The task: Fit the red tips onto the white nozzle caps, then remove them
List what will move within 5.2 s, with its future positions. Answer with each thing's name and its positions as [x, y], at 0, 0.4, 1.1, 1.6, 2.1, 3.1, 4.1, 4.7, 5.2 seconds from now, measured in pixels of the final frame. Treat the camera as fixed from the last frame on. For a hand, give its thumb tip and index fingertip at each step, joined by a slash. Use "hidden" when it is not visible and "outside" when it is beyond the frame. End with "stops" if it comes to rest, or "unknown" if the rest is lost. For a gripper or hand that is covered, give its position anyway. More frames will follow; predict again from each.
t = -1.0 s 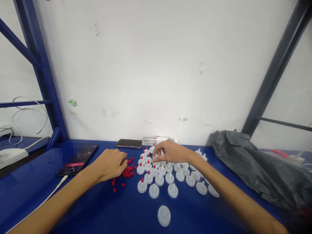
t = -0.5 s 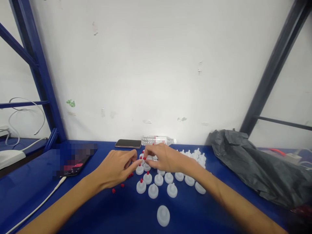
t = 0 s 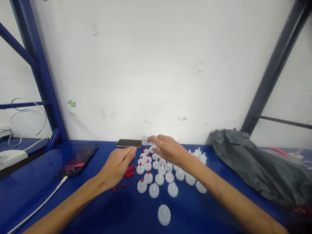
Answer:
white nozzle cap: [148, 179] [148, 179] [148, 179] [148, 179] [148, 179] [148, 179] [148, 179] [148, 179] [147, 162]
white nozzle cap: hidden hidden hidden [139, 151] [137, 151] [154, 154] hidden hidden hidden
left hand: [134, 148]/[127, 161] [125, 160]/[120, 165] [127, 160]/[124, 166] [136, 153]/[132, 156] [133, 148]/[130, 159] [123, 158]/[122, 163] [124, 159]/[122, 164] [125, 160]/[124, 164] [134, 156]/[133, 160]
right hand: [153, 150]/[149, 144] [154, 167]/[155, 164] [151, 146]/[153, 149] [140, 153]/[130, 142] [136, 155]/[129, 146] [152, 149]/[153, 150] [153, 150]/[154, 151] [152, 163]/[148, 160] [148, 160]/[148, 159]

